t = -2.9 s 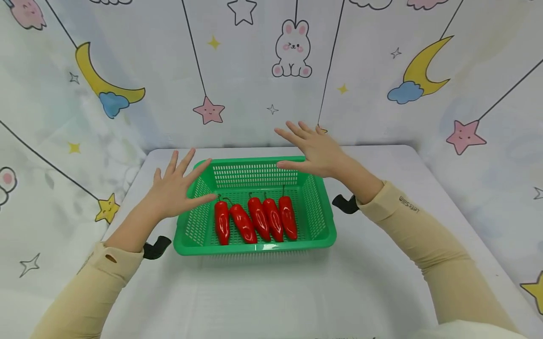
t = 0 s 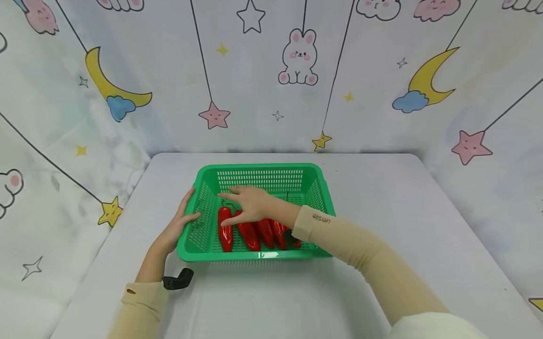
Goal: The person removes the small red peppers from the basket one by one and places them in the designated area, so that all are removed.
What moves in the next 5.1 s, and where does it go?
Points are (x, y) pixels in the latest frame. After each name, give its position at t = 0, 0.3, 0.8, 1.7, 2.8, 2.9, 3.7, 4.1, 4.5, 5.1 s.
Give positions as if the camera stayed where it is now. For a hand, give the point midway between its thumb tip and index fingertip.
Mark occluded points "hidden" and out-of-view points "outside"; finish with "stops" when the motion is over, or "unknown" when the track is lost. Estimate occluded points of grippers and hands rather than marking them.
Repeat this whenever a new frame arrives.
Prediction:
small red pepper: (225, 229) (225, 229) (225, 229) (225, 229) (221, 229) (221, 229) (223, 229) (225, 225) (226, 220) (228, 215)
right hand: (222, 209) (221, 213) (219, 219) (215, 228) (213, 230) (213, 230) (215, 228) (216, 225) (217, 219) (219, 215)

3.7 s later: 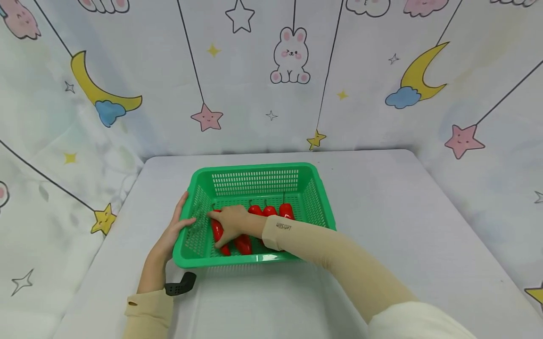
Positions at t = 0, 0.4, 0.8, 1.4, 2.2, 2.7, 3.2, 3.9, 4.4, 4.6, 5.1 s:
small red pepper: (219, 233) (221, 228) (221, 223) (223, 218) (244, 196) (269, 188) (288, 186) (315, 181) (328, 184) (331, 186) (341, 191)
right hand: (211, 231) (212, 228) (213, 223) (214, 219) (235, 195) (261, 184) (281, 179) (309, 173) (322, 175) (326, 177) (336, 183)

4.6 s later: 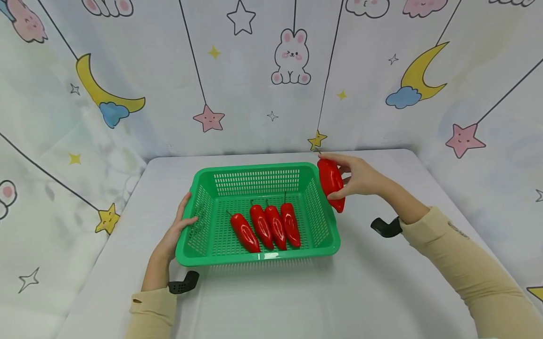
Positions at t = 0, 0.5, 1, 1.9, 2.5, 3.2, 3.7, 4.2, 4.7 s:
small red pepper: (332, 185) (342, 189) (347, 194) (339, 209) (337, 217) stops
right hand: (327, 176) (337, 182) (343, 186) (334, 204) (331, 210) (329, 215) (331, 213) (336, 208) (342, 191)

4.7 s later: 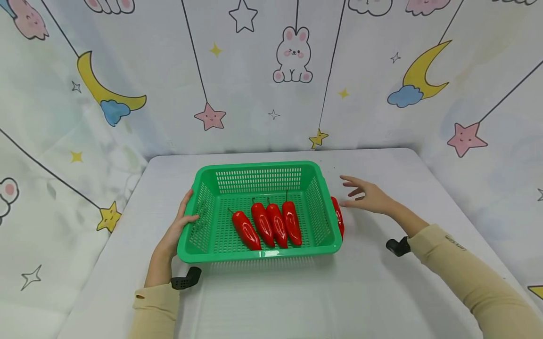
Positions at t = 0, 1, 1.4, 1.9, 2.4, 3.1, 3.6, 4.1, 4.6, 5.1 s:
right hand: (343, 190) (329, 167) (314, 164) (294, 166) (274, 170) (249, 183) (236, 198) (233, 218) (235, 225) (236, 232)

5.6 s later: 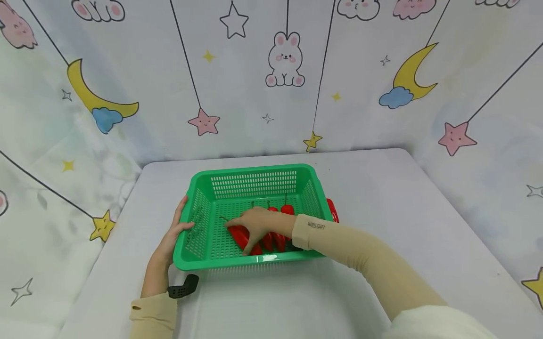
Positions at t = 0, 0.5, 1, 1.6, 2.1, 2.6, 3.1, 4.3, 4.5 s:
small red pepper: (243, 238) (242, 238) (240, 237) (241, 225) (248, 209) (263, 198) (280, 190) (318, 180) (327, 178)
right hand: (234, 241) (233, 243) (233, 241) (232, 226) (239, 210) (254, 199) (271, 189) (311, 174) (319, 173)

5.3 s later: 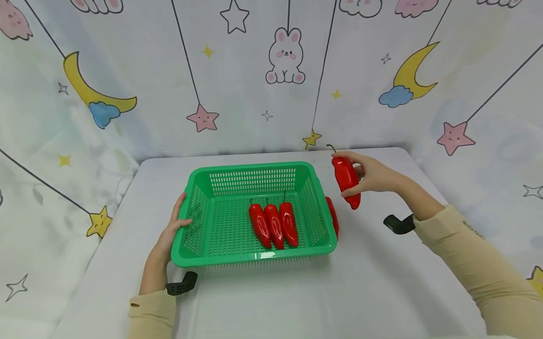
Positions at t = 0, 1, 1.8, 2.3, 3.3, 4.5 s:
small red pepper: (346, 181) hidden (347, 214) (346, 217) stops

